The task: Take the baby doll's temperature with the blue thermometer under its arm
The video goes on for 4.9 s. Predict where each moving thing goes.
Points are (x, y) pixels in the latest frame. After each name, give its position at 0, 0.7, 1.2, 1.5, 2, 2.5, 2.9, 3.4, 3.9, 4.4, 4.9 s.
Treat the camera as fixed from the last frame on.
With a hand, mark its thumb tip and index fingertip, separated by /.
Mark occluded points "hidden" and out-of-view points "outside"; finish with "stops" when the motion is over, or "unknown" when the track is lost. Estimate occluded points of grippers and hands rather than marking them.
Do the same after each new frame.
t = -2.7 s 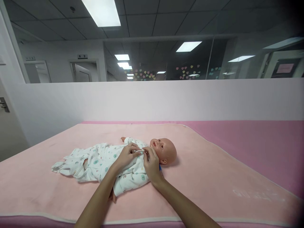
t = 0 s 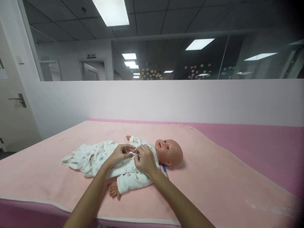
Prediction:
left hand: (134, 155)/(136, 149) (134, 151)/(136, 149) (134, 155)/(137, 150) (134, 154)/(136, 149) (134, 157)/(136, 153) (134, 155)/(137, 151) (134, 154)/(136, 151) (134, 152)/(137, 149) (131, 148)/(134, 146) (127, 144)/(129, 147) (124, 143)/(126, 143)
right hand: (139, 156)/(137, 156) (138, 152)/(136, 153) (138, 153)/(136, 154) (139, 153)/(136, 153) (138, 156)/(135, 155) (139, 154)/(135, 154) (139, 153)/(136, 154) (137, 156)/(134, 153) (136, 152)/(135, 151) (139, 150)/(137, 151) (122, 158)/(122, 157)

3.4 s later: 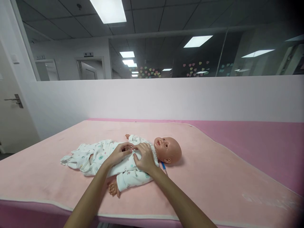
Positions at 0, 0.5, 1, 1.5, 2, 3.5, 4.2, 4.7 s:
left hand: (133, 150)/(136, 147) (130, 147)/(133, 144) (127, 143)/(129, 145) (123, 141)/(126, 141) (121, 147)/(124, 147) (120, 156)/(126, 151) (122, 157)/(124, 150) (122, 158)/(122, 151)
right hand: (136, 154)/(133, 151) (136, 150)/(134, 150) (139, 148)/(136, 149) (122, 157)/(121, 155) (125, 155)/(124, 155) (126, 154)/(124, 153) stops

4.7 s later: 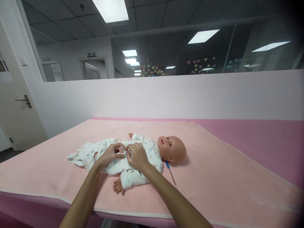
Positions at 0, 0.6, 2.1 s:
blue and white thermometer: (171, 174) (171, 174) (172, 155)
left hand: (125, 157)/(126, 149) (126, 157)/(129, 147) (115, 141)/(116, 149)
right hand: (130, 152)/(127, 152) (128, 150)/(128, 151) (188, 161)/(187, 162)

